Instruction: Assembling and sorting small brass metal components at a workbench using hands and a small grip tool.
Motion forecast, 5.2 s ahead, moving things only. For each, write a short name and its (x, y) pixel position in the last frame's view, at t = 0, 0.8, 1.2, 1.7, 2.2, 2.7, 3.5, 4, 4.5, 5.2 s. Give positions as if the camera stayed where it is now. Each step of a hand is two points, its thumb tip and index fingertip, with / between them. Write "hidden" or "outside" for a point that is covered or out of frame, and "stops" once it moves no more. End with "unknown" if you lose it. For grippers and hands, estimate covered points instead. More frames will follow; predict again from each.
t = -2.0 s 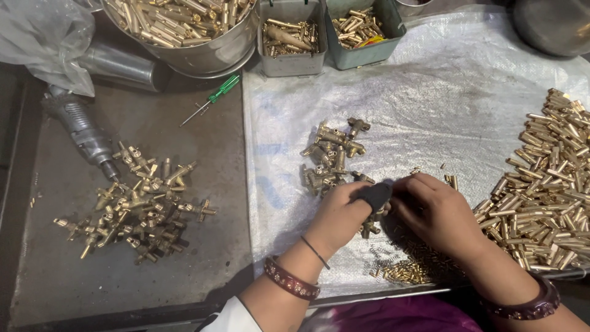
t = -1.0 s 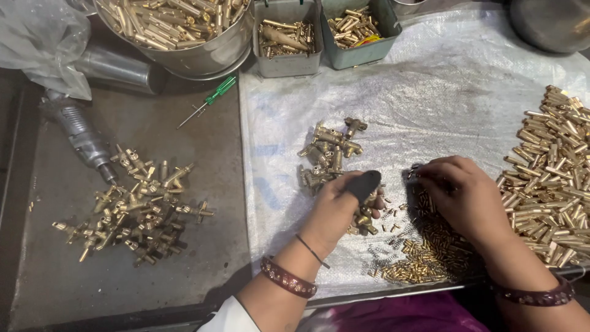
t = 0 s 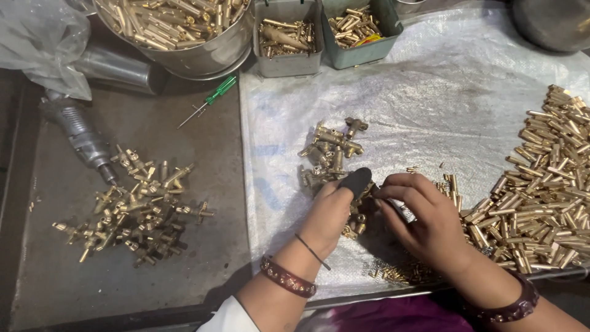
bunch of brass valve bodies: (360, 210) (360, 217) (359, 209) (323, 197) hidden hidden hidden hidden hidden hidden
brass valve body: hidden hidden hidden hidden (320, 192) (320, 192) (337, 201) (327, 224) (343, 248) (321, 239)
left hand: (357, 183)/(374, 180) (368, 186)/(378, 195) (355, 182)/(373, 187) (308, 162)/(335, 176) (203, 211)/(176, 179) (194, 207)/(176, 171) (327, 230)/(332, 197) (301, 238)/(329, 217) (341, 266)/(354, 239) (331, 265)/(339, 249)
right hand: (380, 205)/(384, 192) (380, 214)/(379, 198) (382, 217)/(387, 198) (382, 199)/(380, 192) (379, 204)/(379, 197) (399, 208)/(395, 198) (436, 249)/(433, 238) (389, 225)/(390, 211) (382, 249)/(377, 235) (461, 217)/(465, 206)

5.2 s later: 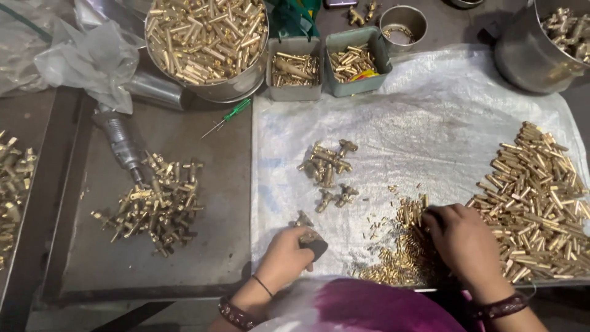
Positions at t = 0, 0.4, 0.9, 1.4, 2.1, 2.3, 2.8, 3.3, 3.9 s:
brass valve body: (307, 231) (343, 209) (356, 228) (370, 220) (367, 224) (371, 226) (348, 221) (341, 218) (349, 237)
left hand: (309, 252)/(319, 240) (348, 223)/(358, 212) (357, 242)/(372, 227) (367, 234)/(377, 217) (370, 237)/(383, 224) (376, 241)/(384, 234) (351, 199)/(359, 218) (336, 192)/(351, 214) (348, 215)/(358, 222)
right hand: (426, 220)/(432, 212) (414, 223)/(421, 214) (408, 203)/(416, 193) (392, 203)/(385, 195) (377, 216)/(372, 207) (380, 213)/(371, 208) (374, 228)/(370, 214) (371, 210)/(367, 199) (359, 231)/(364, 218)

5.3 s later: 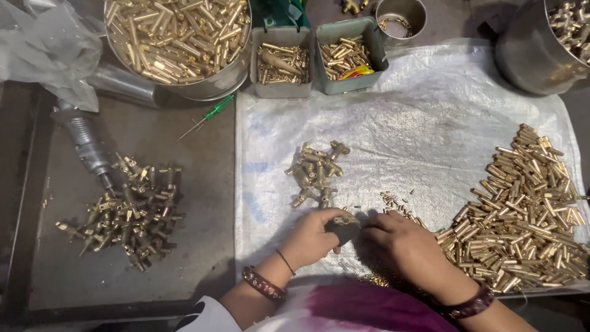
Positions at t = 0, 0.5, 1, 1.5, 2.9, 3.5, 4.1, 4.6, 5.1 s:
brass valve body: hidden hidden hidden hidden hidden (343, 244) (332, 237) stops
brass valve body: (344, 219) (346, 227) (340, 233) (351, 233) (357, 226) (358, 231) (341, 217) (339, 221) (342, 217)
left hand: (342, 237)/(357, 224) (344, 245)/(358, 227) (351, 245)/(355, 239) (355, 248)/(366, 240) (353, 244)/(366, 233) (353, 223)/(359, 232) (340, 201)/(351, 224) (334, 209)/(348, 210) (337, 193)/(354, 216)
right hand: (374, 249)/(365, 235) (376, 226)/(373, 209) (355, 238)/(353, 225) (364, 235)/(368, 223) (375, 219)/(366, 210) (380, 229)/(378, 200) (379, 227)/(376, 214) (350, 225)/(353, 216) (350, 186)/(349, 178)

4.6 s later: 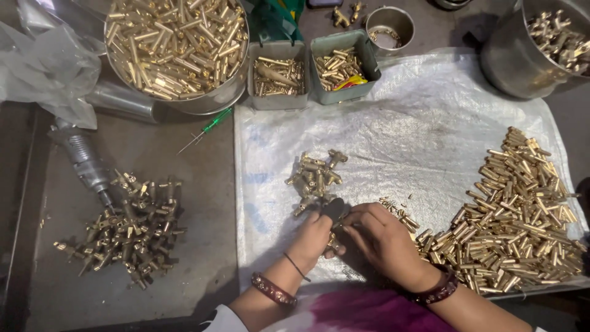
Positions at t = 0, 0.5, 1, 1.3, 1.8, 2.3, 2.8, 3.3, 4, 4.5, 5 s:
brass valve body: (331, 244) (333, 244) (340, 244) (339, 243) (337, 247) (337, 244) (334, 251) (339, 257) (336, 249) (339, 252) (341, 256)
brass valve body: (336, 158) (336, 158) (336, 158) (336, 158) (336, 158) (336, 158) (336, 158) (336, 156) (345, 222) (346, 226) (346, 229)
left hand: (332, 215)/(346, 216) (335, 199)/(353, 221) (347, 217)/(356, 224) (344, 215)/(354, 219) (346, 210)/(359, 233) (338, 214)/(353, 215) (342, 218)/(354, 221) (359, 231)/(363, 250) (350, 222)/(361, 220) (359, 240)/(361, 219) (358, 238)/(365, 231)
right hand: (349, 230)/(351, 221) (347, 192)/(346, 184) (370, 214)/(374, 202) (360, 235)/(366, 217) (369, 246)/(365, 231) (354, 232)/(352, 221) (356, 238)/(357, 228) (337, 179)/(329, 155) (383, 213)/(382, 196) (399, 211)/(398, 195) (410, 217)/(403, 198)

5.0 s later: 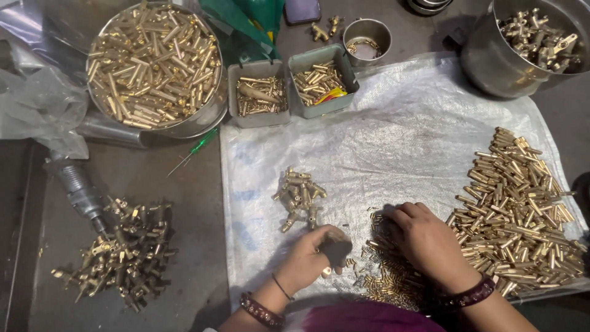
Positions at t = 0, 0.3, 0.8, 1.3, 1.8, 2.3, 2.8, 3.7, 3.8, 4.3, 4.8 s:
brass valve body: (331, 243) (337, 249) (336, 244) (335, 249) (334, 245) (347, 246) (342, 245) (340, 254) (341, 251) (334, 249) (330, 250)
left hand: (341, 252)/(349, 244) (346, 263)/(351, 248) (344, 260)/(348, 251) (345, 261)/(354, 252) (346, 256)/(354, 246) (349, 261)/(360, 245) (347, 262)/(353, 247) (329, 238)/(343, 238) (325, 236)/(337, 238) (344, 252)/(349, 252) (330, 232)/(340, 247)
right hand: (392, 228)/(385, 208) (396, 238)/(383, 218) (356, 250)/(350, 238) (341, 253)/(344, 242) (396, 217)/(396, 204) (421, 195)/(418, 187) (355, 235)/(344, 233) (339, 268)/(335, 247) (338, 263)/(337, 250) (381, 214)/(380, 203) (369, 213)/(376, 203)

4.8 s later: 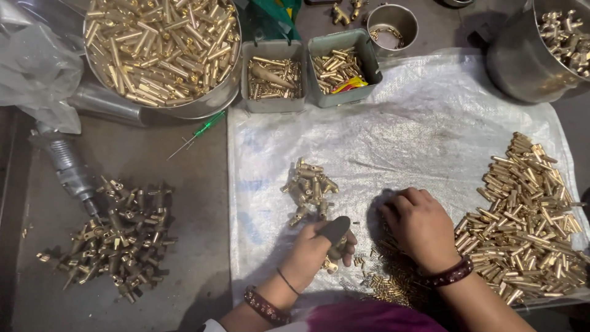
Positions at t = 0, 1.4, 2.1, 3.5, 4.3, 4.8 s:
left hand: (343, 227)/(352, 243) (333, 224)/(348, 222) (327, 217)/(341, 229) (336, 229)/(346, 229) (337, 214)/(351, 231) (338, 217)/(361, 239)
right hand: (383, 210)/(391, 201) (346, 244)/(346, 234) (345, 245)/(346, 235) (349, 248)/(352, 238) (365, 238)/(368, 228) (346, 238)/(342, 239)

